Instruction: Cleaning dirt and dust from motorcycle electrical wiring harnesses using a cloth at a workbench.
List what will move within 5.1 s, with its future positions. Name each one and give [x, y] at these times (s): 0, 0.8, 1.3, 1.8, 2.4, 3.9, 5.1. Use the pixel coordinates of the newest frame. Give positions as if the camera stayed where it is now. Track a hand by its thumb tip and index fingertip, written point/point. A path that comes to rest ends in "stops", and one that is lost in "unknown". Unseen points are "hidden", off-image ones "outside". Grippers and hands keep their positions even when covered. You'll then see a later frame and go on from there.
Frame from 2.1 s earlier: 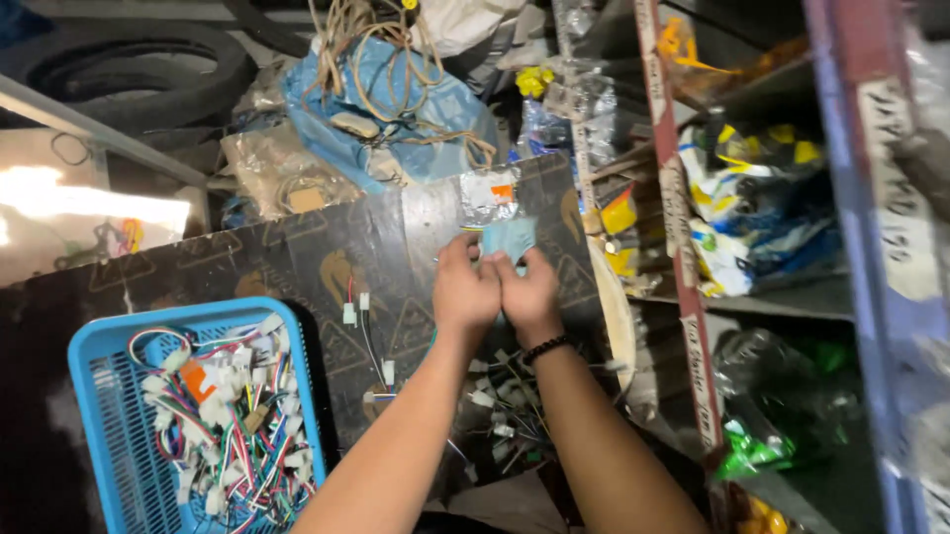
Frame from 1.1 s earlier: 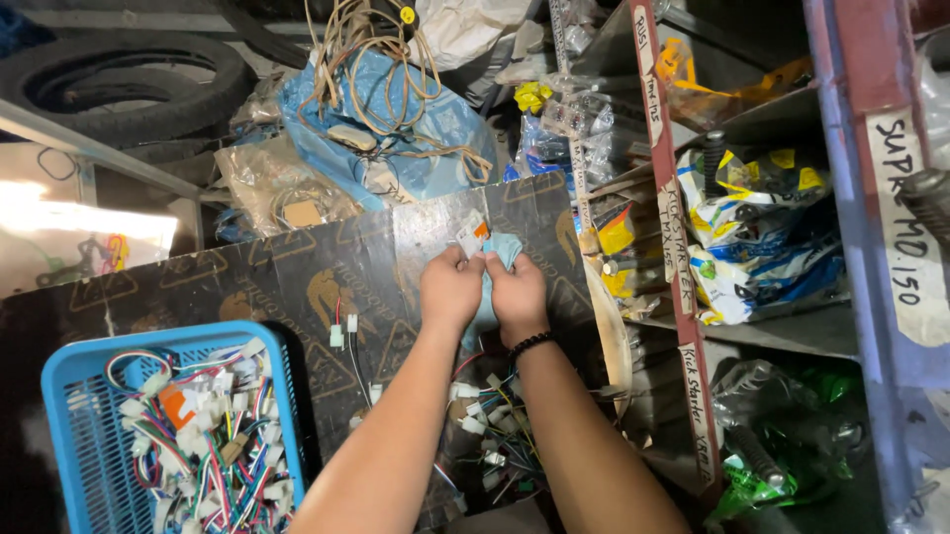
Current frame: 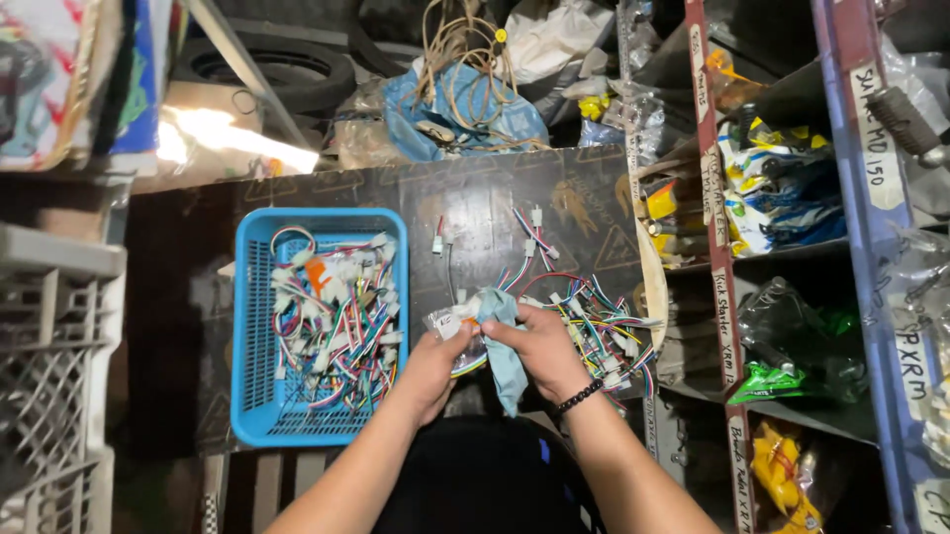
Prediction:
light blue cloth: [503, 349] [437, 327] [428, 322] [421, 333] [433, 323] [412, 353] [477, 339]
wiring harness in clear packet with orange label: [460, 332] [412, 339] [437, 372] [433, 374] [431, 378] [434, 349] [454, 344]
left hand: [474, 319]/[474, 325] [406, 309]/[444, 293] [461, 347]/[474, 306] [416, 313]/[454, 301] [412, 315]/[470, 326] [404, 315]/[456, 297] [436, 315]/[425, 299]
right hand: [488, 329]/[492, 316] [437, 364]/[441, 338] [440, 363]/[436, 347] [437, 360]/[429, 358] [445, 357]/[440, 355] [437, 385]/[428, 377] [481, 327]/[475, 321]

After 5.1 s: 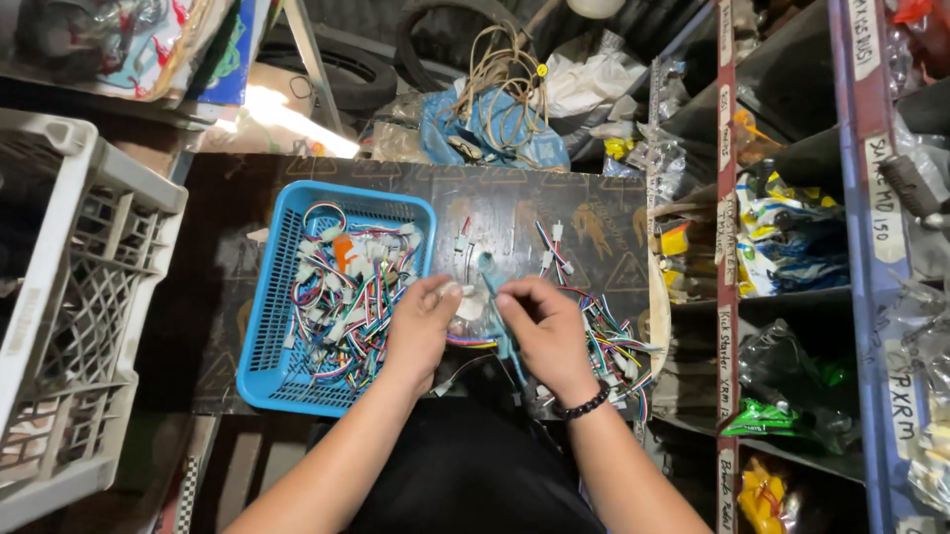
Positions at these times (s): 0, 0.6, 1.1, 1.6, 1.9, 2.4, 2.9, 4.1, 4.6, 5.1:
light blue cloth: [497, 314] [468, 303] [460, 312] [479, 353] [468, 349] [482, 364] [472, 374] [452, 358] [452, 370] [466, 353]
wiring harness in clear packet with orange label: [472, 319] [456, 327] [445, 331] [459, 338] [459, 340] [459, 343] [464, 318] [440, 306] [447, 315] [454, 325]
left hand: [459, 291]/[448, 277] [449, 279]/[463, 259] [434, 277]/[469, 265] [453, 292]/[478, 288] [458, 304]/[472, 304] [457, 299]/[485, 301] [449, 302]/[475, 301] [422, 292]/[447, 292] [432, 295]/[457, 293] [441, 297]/[468, 294]
right hand: [503, 304]/[498, 298] [464, 320]/[466, 306] [455, 322]/[456, 318] [467, 343]/[468, 337] [463, 342]/[462, 306] [486, 326]/[478, 305] [476, 365]/[476, 358] [462, 353]/[459, 344] [453, 350]/[444, 306] [474, 320]/[474, 311]

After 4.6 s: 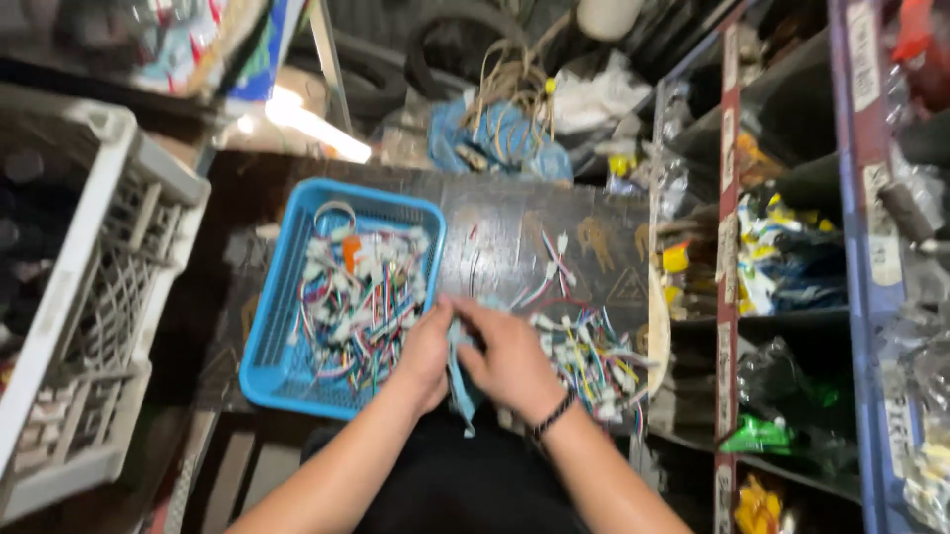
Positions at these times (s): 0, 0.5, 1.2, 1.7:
light blue cloth: [460, 371] [474, 355] [476, 357] [499, 335]
wiring harness in clear packet with orange label: [455, 319] [462, 328] [457, 329] [472, 335]
left hand: [443, 298]/[467, 297] [451, 300]/[477, 299] [444, 299]/[467, 296] [460, 306]/[488, 302]
right hand: [462, 352]/[455, 308] [483, 323]/[484, 314] [481, 331]/[472, 316] [502, 314]/[497, 306]

